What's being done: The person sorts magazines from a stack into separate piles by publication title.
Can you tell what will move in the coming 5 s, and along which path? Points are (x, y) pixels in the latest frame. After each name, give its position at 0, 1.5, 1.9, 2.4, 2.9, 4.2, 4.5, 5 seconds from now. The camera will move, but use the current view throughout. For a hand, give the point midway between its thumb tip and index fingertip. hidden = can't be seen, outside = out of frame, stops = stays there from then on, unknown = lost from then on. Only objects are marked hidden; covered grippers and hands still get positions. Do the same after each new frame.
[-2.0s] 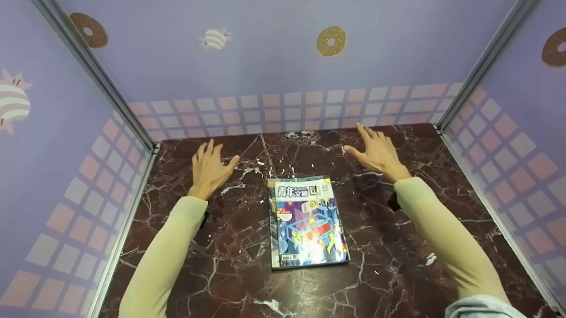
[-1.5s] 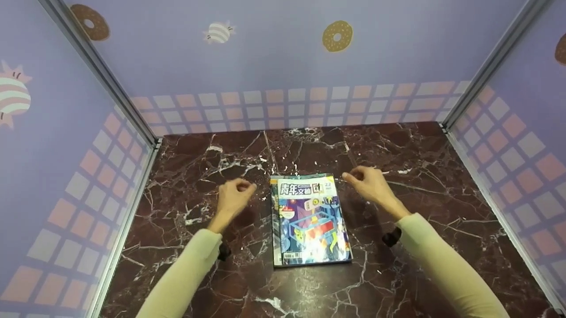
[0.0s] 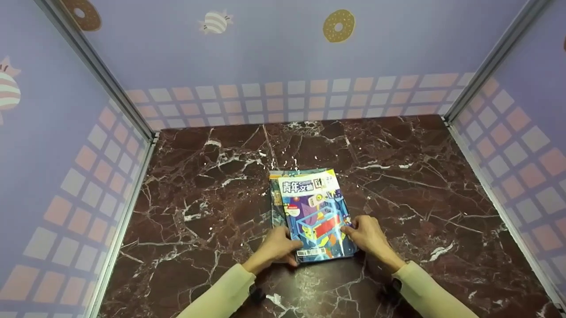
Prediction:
purple and blue illustrated magazine: (316, 214) (297, 145) stops
teal magazine with orange title: (278, 194) (278, 194) (278, 194) (278, 194) (278, 194) (278, 194) (310, 224) (311, 225)
left hand: (296, 240) (274, 161) (273, 161) (274, 167) (274, 168) (272, 220) (276, 239) (277, 246)
right hand: (345, 226) (319, 158) (319, 160) (321, 164) (322, 165) (338, 217) (338, 231) (338, 245)

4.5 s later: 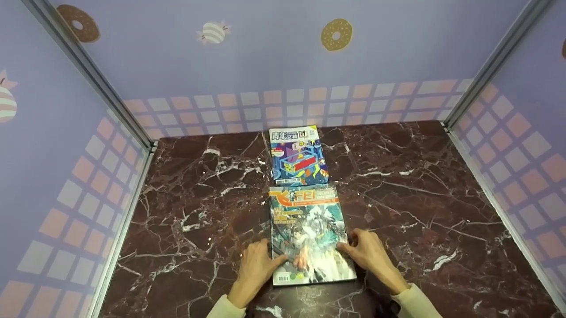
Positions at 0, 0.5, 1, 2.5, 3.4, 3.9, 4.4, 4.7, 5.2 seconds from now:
teal magazine with orange title: (310, 233) (311, 235) (316, 234) (361, 162) (360, 155) stops
left hand: (276, 249) (277, 257) (284, 257) (331, 181) (335, 172) (332, 169) (305, 190) (294, 209) (278, 240)
right hand: (339, 241) (339, 255) (347, 255) (389, 179) (389, 167) (388, 166) (369, 188) (356, 207) (341, 235)

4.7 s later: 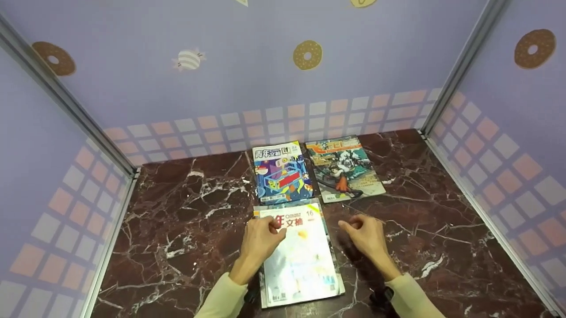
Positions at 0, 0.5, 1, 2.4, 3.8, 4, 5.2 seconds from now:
white magazine with red title: (297, 254) (297, 254) (296, 252) (307, 251) (272, 204) (260, 201) (226, 182)
left hand: (278, 226) (264, 259) (267, 279) (284, 280) (248, 229) (238, 224) (204, 199)
right hand: (340, 219) (327, 249) (327, 270) (336, 271) (299, 219) (287, 212) (248, 194)

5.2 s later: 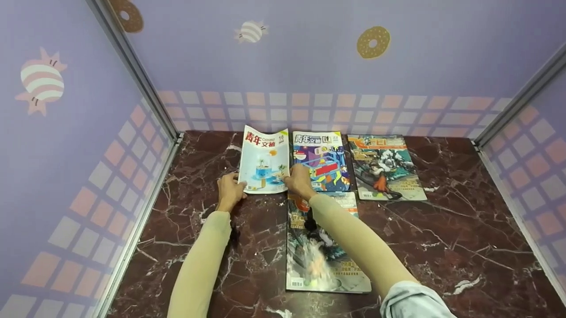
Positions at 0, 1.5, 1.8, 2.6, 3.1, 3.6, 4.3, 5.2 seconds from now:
teal magazine with orange title: (320, 239) (320, 239) (320, 239) (327, 241) (328, 241) (331, 241) (339, 237) (364, 209)
left hand: (241, 174) (270, 218) (280, 236) (289, 266) (290, 266) (293, 265) (298, 259) (323, 232)
right hand: (282, 176) (325, 197) (344, 220) (355, 271) (356, 270) (357, 268) (366, 267) (387, 237)

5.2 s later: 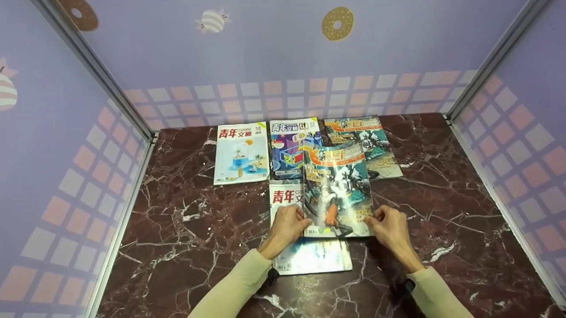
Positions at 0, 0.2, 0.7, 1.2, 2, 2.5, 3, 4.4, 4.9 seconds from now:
teal magazine with orange title: (339, 190) (342, 180) (349, 164) (357, 151) (359, 147) stops
white magazine with red title: (308, 242) (308, 242) (308, 242) (308, 242) (308, 242) (308, 242) (308, 242) (304, 226) (303, 228)
left hand: (304, 216) (309, 207) (316, 190) (327, 172) (335, 166) (332, 166) (327, 178) (274, 248) (273, 251)
right hand: (366, 215) (371, 204) (375, 187) (383, 168) (390, 159) (388, 162) (376, 166) (329, 249) (329, 250)

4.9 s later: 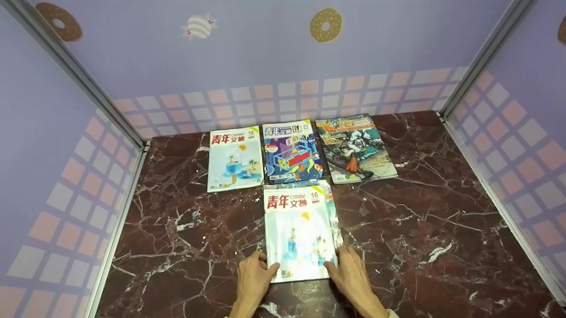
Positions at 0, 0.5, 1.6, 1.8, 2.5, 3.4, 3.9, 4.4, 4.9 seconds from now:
white magazine with red title: (300, 232) (298, 233) (283, 209) (276, 198) (246, 167) (234, 157) stops
left hand: (271, 258) (271, 260) (256, 239) (249, 228) (224, 193) (210, 178) stops
right hand: (327, 254) (326, 253) (315, 245) (307, 233) (278, 194) (260, 176) stops

